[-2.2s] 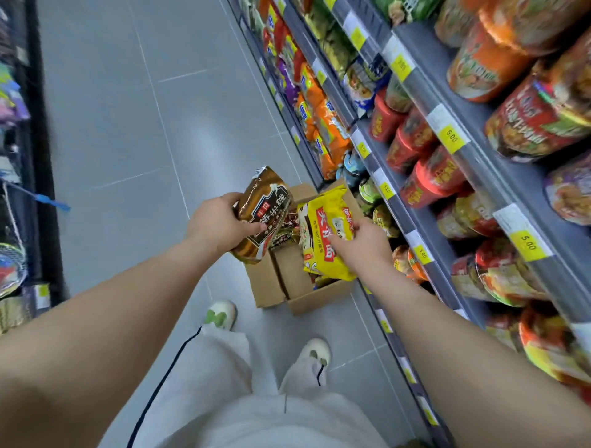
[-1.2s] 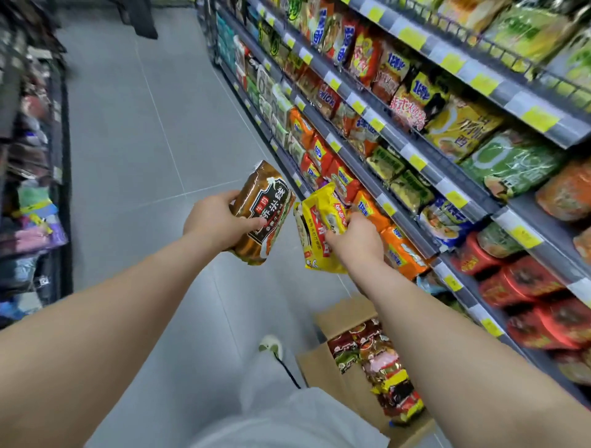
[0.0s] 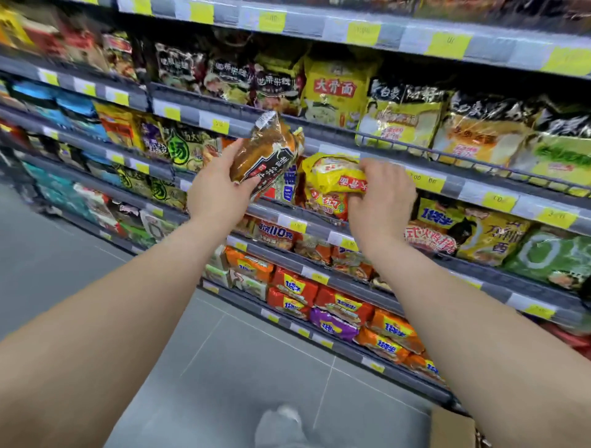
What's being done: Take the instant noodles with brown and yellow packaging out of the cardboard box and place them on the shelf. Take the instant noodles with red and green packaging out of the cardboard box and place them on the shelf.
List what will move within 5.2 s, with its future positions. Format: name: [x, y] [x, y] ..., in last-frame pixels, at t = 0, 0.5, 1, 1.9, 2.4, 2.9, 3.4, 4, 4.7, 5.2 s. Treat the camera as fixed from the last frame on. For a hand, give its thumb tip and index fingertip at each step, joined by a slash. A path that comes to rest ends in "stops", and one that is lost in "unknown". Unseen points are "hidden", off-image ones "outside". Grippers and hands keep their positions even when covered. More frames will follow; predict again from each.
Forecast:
brown noodle packet: [267, 155] [253, 77] [249, 77] [246, 67] [237, 69] [242, 83] hidden hidden hidden hidden
yellow noodle packet with red label: [332, 177] [299, 100] [289, 100] [306, 76] [305, 81] [295, 86] hidden hidden hidden hidden
left hand: [257, 175]/[239, 137] [240, 103]/[239, 68] [251, 98]/[258, 69] [265, 98]/[269, 81] [253, 106]/[261, 93] [307, 194]/[324, 182] outside outside outside outside
right hand: [361, 195]/[361, 166] [325, 128]/[319, 103] [321, 125]/[321, 104] [297, 100]/[323, 80] [297, 98]/[322, 89] [339, 222]/[364, 215] outside outside outside outside

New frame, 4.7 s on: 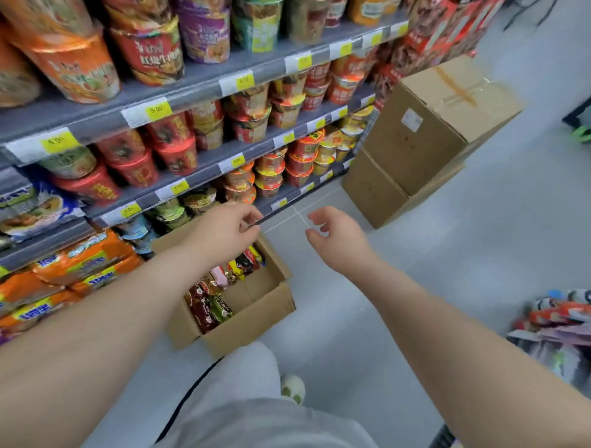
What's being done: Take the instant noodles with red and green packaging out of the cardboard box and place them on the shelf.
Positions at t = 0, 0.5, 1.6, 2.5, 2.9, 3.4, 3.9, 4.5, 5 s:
dark red noodle packet: [204, 316] [204, 316] [204, 316] [207, 309] [207, 305] [196, 303] [178, 291] [175, 326] outside
green noodle packet: [221, 309] [221, 309] [221, 309] [231, 307] [238, 303] [221, 296] [200, 254] [202, 257] outside
left hand: [257, 224]/[262, 217] [239, 152]/[240, 149] [205, 298]/[199, 299] [220, 309]/[192, 315] [214, 310]/[192, 311] [204, 307]/[183, 306] [187, 293]/[159, 292] [190, 332]/[137, 326] outside
right hand: [309, 228]/[310, 214] [284, 145]/[278, 138] [222, 279]/[213, 282] [233, 296]/[222, 303] [239, 291]/[228, 301] [227, 290]/[208, 292] [201, 257]/[197, 239] [213, 263]/[203, 234] outside/[24, 421]

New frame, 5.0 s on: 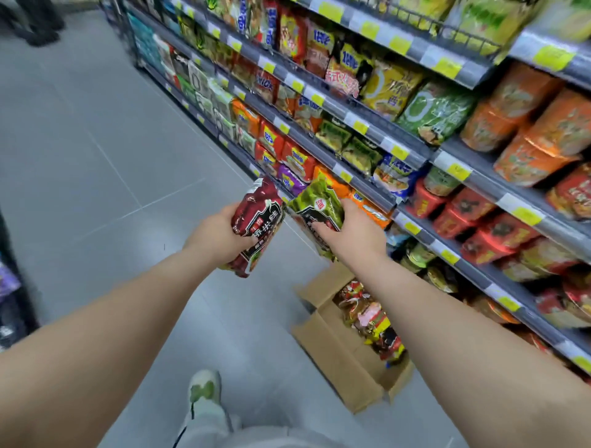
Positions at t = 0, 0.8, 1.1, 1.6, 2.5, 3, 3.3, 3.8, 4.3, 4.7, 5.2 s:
dark red noodle packet: [256, 224] [144, 39] outside outside outside outside outside outside outside outside outside
green noodle packet: [319, 212] [185, 27] outside outside outside outside outside outside outside outside outside
left hand: [257, 236]/[245, 199] [144, 53]/[128, 22] [133, 5]/outside outside outside outside outside outside outside outside outside
right hand: [314, 220]/[337, 204] [188, 42]/[204, 23] outside outside outside outside outside outside outside outside outside

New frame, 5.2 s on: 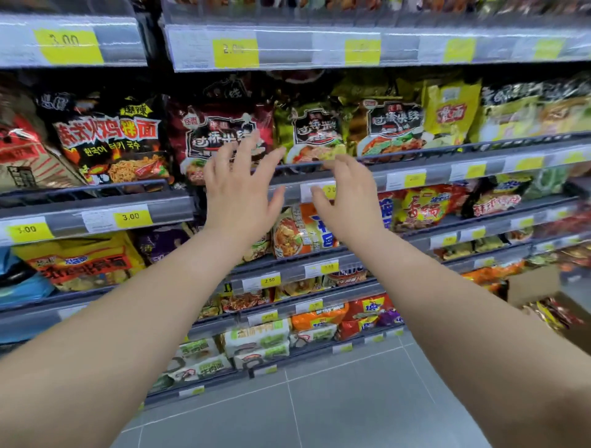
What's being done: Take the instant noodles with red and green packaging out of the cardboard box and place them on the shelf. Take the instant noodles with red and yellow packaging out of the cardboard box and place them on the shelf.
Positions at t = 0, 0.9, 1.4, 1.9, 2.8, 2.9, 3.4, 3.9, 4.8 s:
yellow and blue noodle packet: hidden hidden hidden hidden outside outside outside outside [582, 313]
left hand: [278, 185]/[275, 150] outside outside outside outside outside outside outside [567, 320]/[557, 319]
right hand: [314, 185]/[327, 164] outside outside outside outside outside outside outside [566, 308]/[560, 310]

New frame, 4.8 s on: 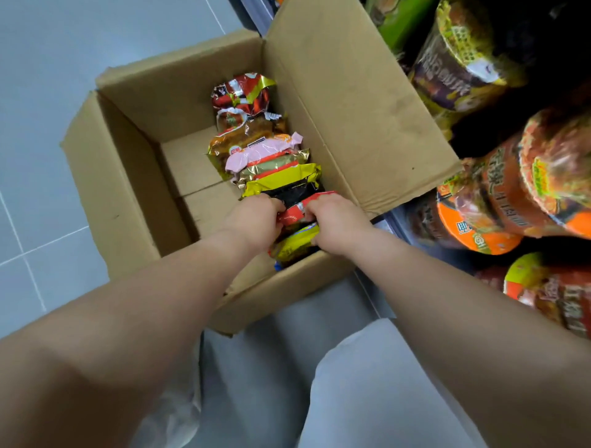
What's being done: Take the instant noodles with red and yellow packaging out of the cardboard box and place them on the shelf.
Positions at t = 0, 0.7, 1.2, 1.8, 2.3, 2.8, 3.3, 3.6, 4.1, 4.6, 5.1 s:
red and white noodle packet: [297, 212] [290, 190] hidden hidden hidden hidden hidden hidden hidden hidden hidden
yellow and blue noodle packet: [297, 244] [294, 227] hidden hidden hidden hidden hidden hidden hidden hidden hidden
left hand: [278, 222]/[283, 208] [266, 182]/[269, 176] unknown
right hand: [316, 233]/[309, 216] [318, 220]/[312, 210] unknown

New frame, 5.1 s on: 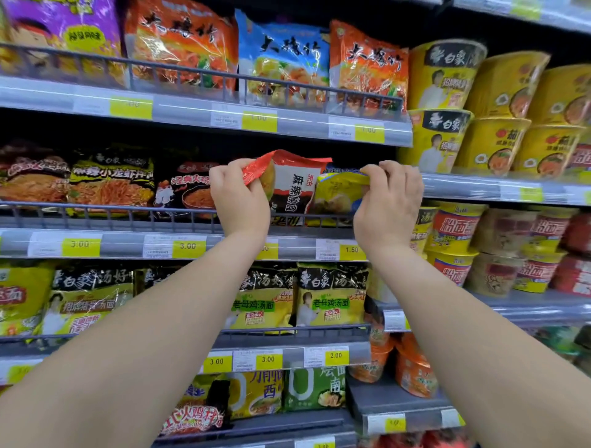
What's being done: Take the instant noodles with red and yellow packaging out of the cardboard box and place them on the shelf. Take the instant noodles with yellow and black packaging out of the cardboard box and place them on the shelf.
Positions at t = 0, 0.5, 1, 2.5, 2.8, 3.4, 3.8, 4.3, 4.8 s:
red and white noodle packet: [288, 188] [279, 182] [273, 189] hidden hidden hidden hidden hidden hidden
yellow and blue noodle packet: [344, 192] [357, 185] [339, 190] hidden hidden hidden hidden hidden hidden
left hand: [251, 172]/[255, 162] [278, 193]/[271, 188] [285, 203]/[279, 195] outside outside outside/[540, 444] outside outside outside
right hand: [378, 193]/[370, 170] [323, 214]/[333, 200] [312, 203]/[318, 194] outside outside outside outside outside outside

